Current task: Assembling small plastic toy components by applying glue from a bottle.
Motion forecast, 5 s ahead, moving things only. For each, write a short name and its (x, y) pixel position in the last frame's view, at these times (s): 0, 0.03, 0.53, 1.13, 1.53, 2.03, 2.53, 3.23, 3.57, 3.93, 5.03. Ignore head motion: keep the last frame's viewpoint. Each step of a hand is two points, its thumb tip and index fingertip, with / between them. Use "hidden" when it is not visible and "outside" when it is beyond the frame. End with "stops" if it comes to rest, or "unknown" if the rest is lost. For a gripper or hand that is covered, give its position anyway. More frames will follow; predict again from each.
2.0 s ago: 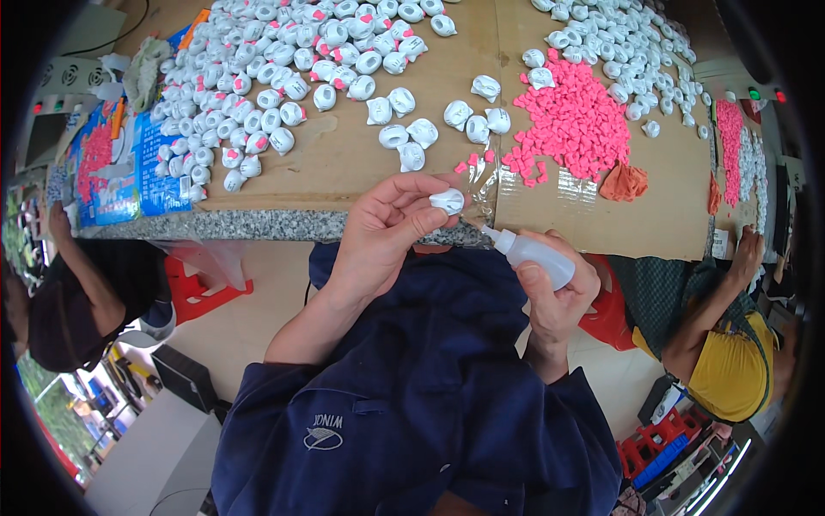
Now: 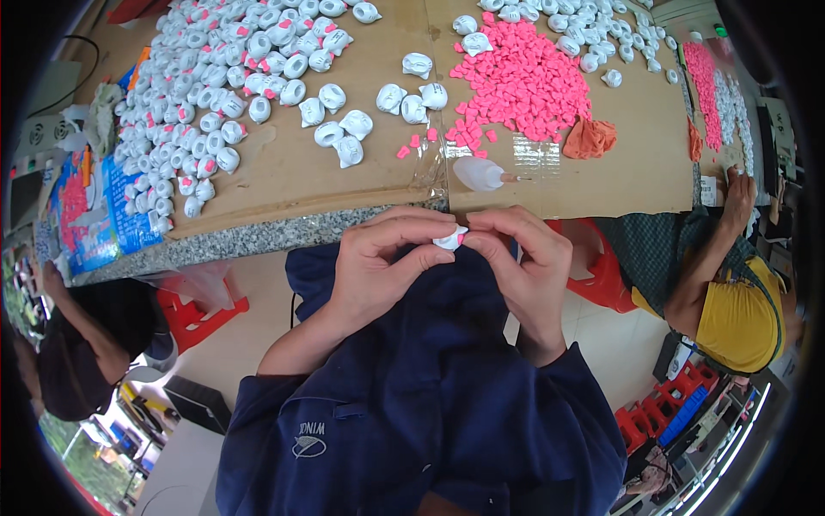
translucent glue bottle: (480, 174) (480, 174) (480, 174) (480, 174) (509, 192) (508, 241) (500, 239) (529, 222) (491, 174) stops
white plastic toy ring: (450, 240) (450, 240) (448, 240) (305, 147) (294, 151) stops
white plastic toy ring: (348, 151) (348, 151) (348, 151) (348, 151) (370, 145) (392, 194) (393, 194) (395, 200) (410, 205) (423, 210) (453, 234)
small pink plastic heart: hidden hidden hidden hidden hidden hidden hidden hidden hidden (492, 138) (462, 240)
left hand: (442, 250)/(448, 224) (443, 252)/(451, 227) (444, 252)/(453, 228) (324, 175)/(312, 150) (379, 165)/(374, 142) (392, 212)/(393, 177) (394, 210)/(395, 176) (393, 215)/(395, 180) (402, 223)/(406, 184) (412, 227)/(418, 189) (445, 245)/(454, 224)
right hand: (475, 238)/(479, 221) (477, 237)/(481, 219) (462, 239)/(467, 229) (499, 218)/(517, 195) (497, 203)/(521, 164) (484, 259)/(502, 215) (480, 257)/(492, 215) (504, 233)/(525, 194) (482, 197)/(505, 160) (514, 150)/(511, 137) (470, 241)/(476, 228)

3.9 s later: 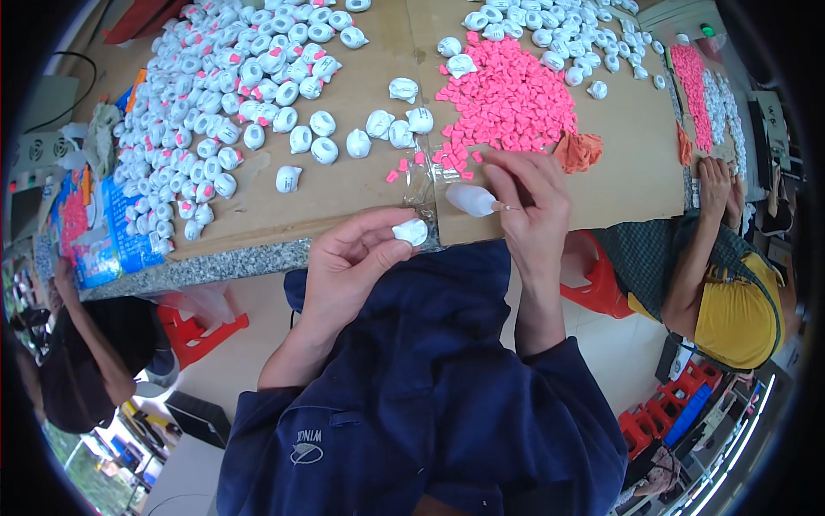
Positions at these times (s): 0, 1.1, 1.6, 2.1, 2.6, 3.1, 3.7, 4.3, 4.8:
white plastic toy ring: (411, 232) (441, 254) (442, 250) (437, 257) (423, 252) (256, 194) (270, 177) (280, 192) (268, 175)
small pink plastic heart: (478, 157) (452, 259) (445, 257) (438, 255) (430, 254) (362, 219) (280, 178) (278, 186) hidden
left hand: (402, 247)/(407, 212) (435, 264)/(443, 244) (433, 267)/(448, 251) (432, 262)/(443, 244) (425, 263)/(433, 233) (271, 196)/(262, 178) (279, 187)/(258, 160) (253, 192)/(277, 167) (302, 163)/(289, 133)
right hand: (500, 169)/(496, 156) (459, 259)/(465, 246) (458, 254)/(462, 248) (448, 255)/(460, 248) (442, 265)/(446, 246) (500, 239)/(505, 227) (512, 229)/(516, 218) (514, 223)/(513, 213) (510, 221)/(513, 209)

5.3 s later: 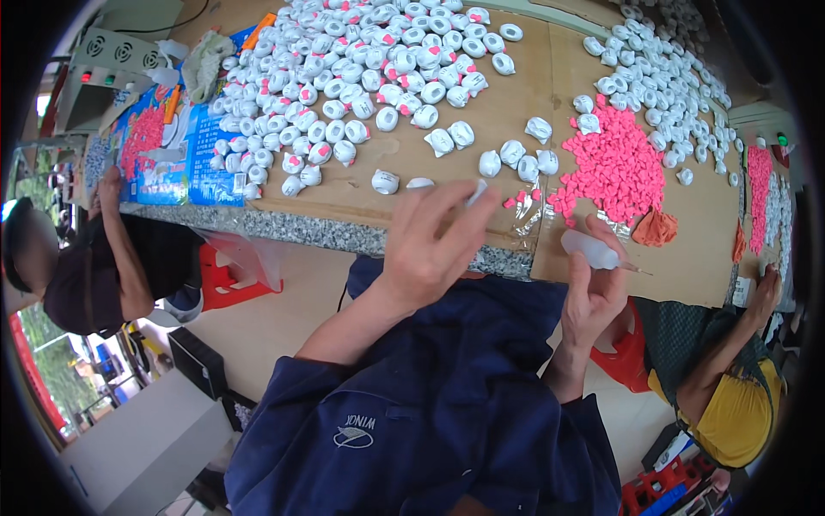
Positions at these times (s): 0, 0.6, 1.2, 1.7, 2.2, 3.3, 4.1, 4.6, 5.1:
translucent glue bottle: (590, 250) (600, 269) (583, 295) (575, 294) (573, 291) (617, 239) stops
white plastic toy ring: (476, 192) (450, 193) (500, 233) (500, 232) (499, 235) (511, 249) (518, 260) (516, 267) (467, 189)
small pink plastic heart: hidden hidden hidden hidden hidden (562, 222) (526, 262) (525, 267) (470, 196)
left hand: (468, 210)/(492, 191) (448, 205)/(437, 163) (489, 245)/(494, 217) (488, 242)/(495, 217) (487, 241)/(494, 217) (496, 260)/(502, 230) (503, 266)/(511, 243) (502, 279)/(514, 261) (470, 217)/(472, 192)
right hand: (567, 250)/(590, 226) (581, 275)/(604, 251) (558, 303)/(575, 268) (552, 302)/(565, 269) (552, 298)/(564, 267) (559, 236)/(567, 226) (531, 269)/(539, 249) (524, 274)/(532, 265) (527, 266)/(531, 256)

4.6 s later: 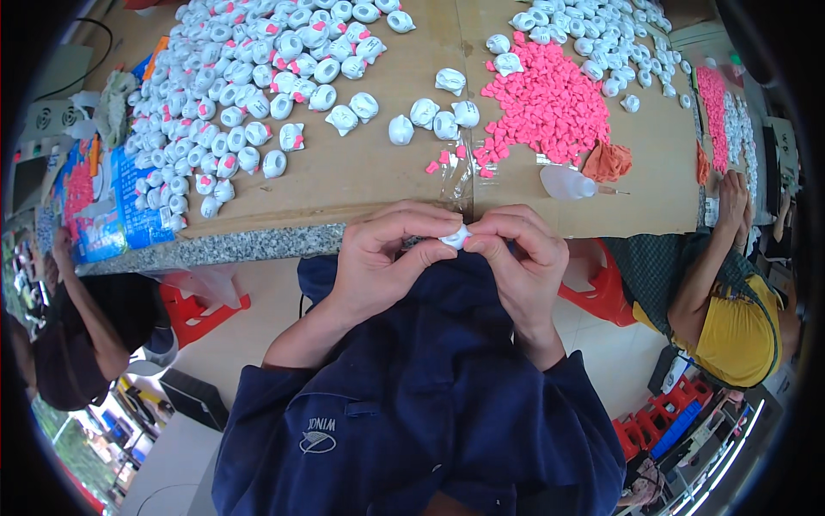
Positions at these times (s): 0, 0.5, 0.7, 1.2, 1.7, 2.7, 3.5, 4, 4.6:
translucent glue bottle: (567, 183) (567, 183) (567, 183) (550, 229) (534, 249) (577, 203) (572, 182) stops
white plastic toy ring: (455, 237) (383, 164) (379, 138) stops
white plastic toy ring: (401, 129) (401, 129) (401, 129) (431, 195) (439, 202) (436, 207) (445, 214) (464, 227) (449, 231)
small pink plastic heart: (468, 233) (392, 169) hidden hidden hidden hidden hidden hidden hidden
left hand: (446, 251)/(454, 230) (397, 191)/(393, 165) (402, 153)/(389, 121) (428, 210)/(438, 173) (429, 214)/(435, 183) (431, 223)/(438, 190) (431, 228)/(437, 197) (453, 236)/(461, 212) (440, 238)/(451, 218)
right hand: (469, 241)/(476, 230) (472, 230)/(473, 219) (550, 235)/(577, 221) (529, 242)/(554, 201) (509, 264)/(523, 222) (559, 205)/(582, 180) (486, 221)/(489, 210) (480, 230)/(483, 219) (464, 227)/(470, 216)

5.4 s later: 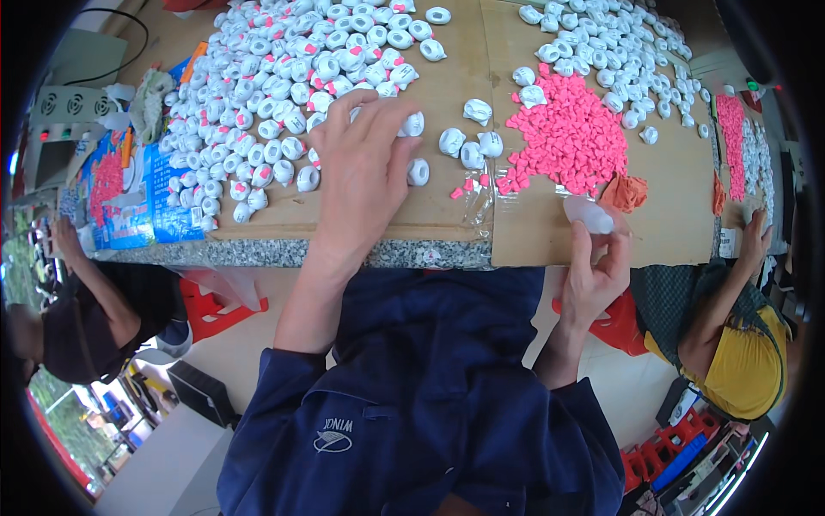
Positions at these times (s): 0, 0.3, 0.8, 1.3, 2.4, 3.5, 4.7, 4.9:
translucent glue bottle: (589, 215) (567, 267) (538, 273) (540, 272) (590, 210) stops
white plastic toy ring: (372, 187) (336, 164) stops
white plastic toy ring: (410, 124) (439, 212) (453, 223) (446, 217) (452, 229) (449, 236) (452, 249) (443, 226)
small pink plastic heart: hidden hidden hidden hidden hidden (462, 228) (462, 247) (452, 227)
left hand: (409, 141)/(414, 111) (445, 233)/(454, 185) (451, 239)/(440, 171) (448, 233)/(439, 170) (456, 250)/(459, 210) (450, 251)/(450, 218) (447, 258)/(457, 238) (440, 235)/(446, 215)
right hand: (570, 230)/(602, 213) (547, 279)/(567, 236) (513, 286)/(528, 248) (517, 283)/(530, 250) (587, 246)/(617, 234) (481, 236)/(477, 227) (469, 247)/(473, 239) (475, 240)/(475, 228)

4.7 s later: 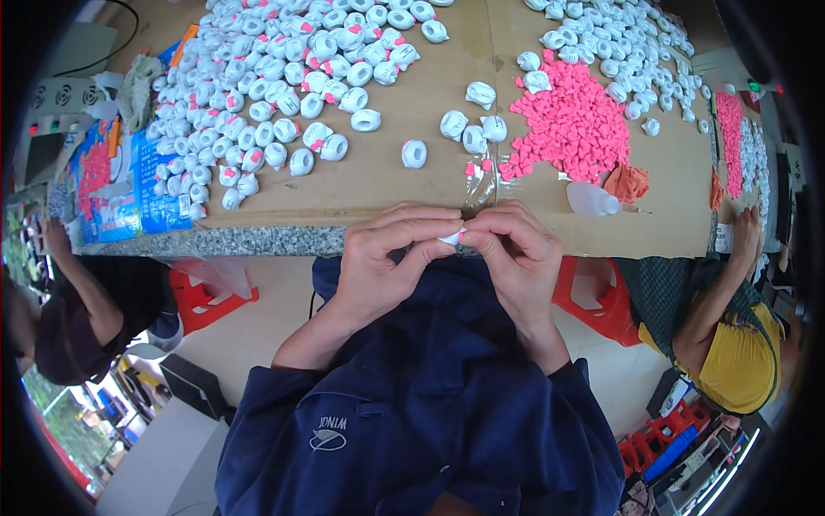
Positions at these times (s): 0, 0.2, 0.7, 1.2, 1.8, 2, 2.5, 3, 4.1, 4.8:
translucent glue bottle: (592, 200) (592, 200) (592, 200) (607, 221) (563, 272) (556, 272) (547, 268) (548, 266) (599, 206) (599, 206)
white plastic toy ring: (414, 154) (414, 154) (423, 144) (427, 153) (432, 164) stops
white plastic toy ring: (451, 237) (442, 213) (419, 170) (393, 125) stops
white plastic toy ring: (454, 125) (454, 125) (454, 125) (459, 120) (448, 212) (453, 214) (454, 213) (451, 211) (438, 225) (463, 234)
small pink plastic heart: (462, 235) (451, 214) hidden hidden hidden hidden hidden hidden hidden hidden
small pink plastic heart: hidden hidden hidden hidden (469, 169) (469, 169) (469, 169) (469, 169) hidden (473, 235)
left hand: (446, 246)/(457, 225) (438, 222)/(446, 201) (413, 139)/(407, 112) (452, 129)/(477, 102) (439, 223)/(447, 191) (446, 225)/(448, 196) (448, 226)/(448, 198) (445, 225)/(445, 197) (432, 238)/(434, 205) (455, 244)/(470, 219)
right hand: (468, 235)/(473, 227) (474, 228)/(475, 215) (587, 226)/(622, 216) (587, 219)/(614, 200) (541, 283)/(555, 233) (529, 287)/(544, 242) (523, 276)/(534, 239) (524, 275)/(534, 239) (496, 178)/(485, 169) (481, 235)/(486, 220)

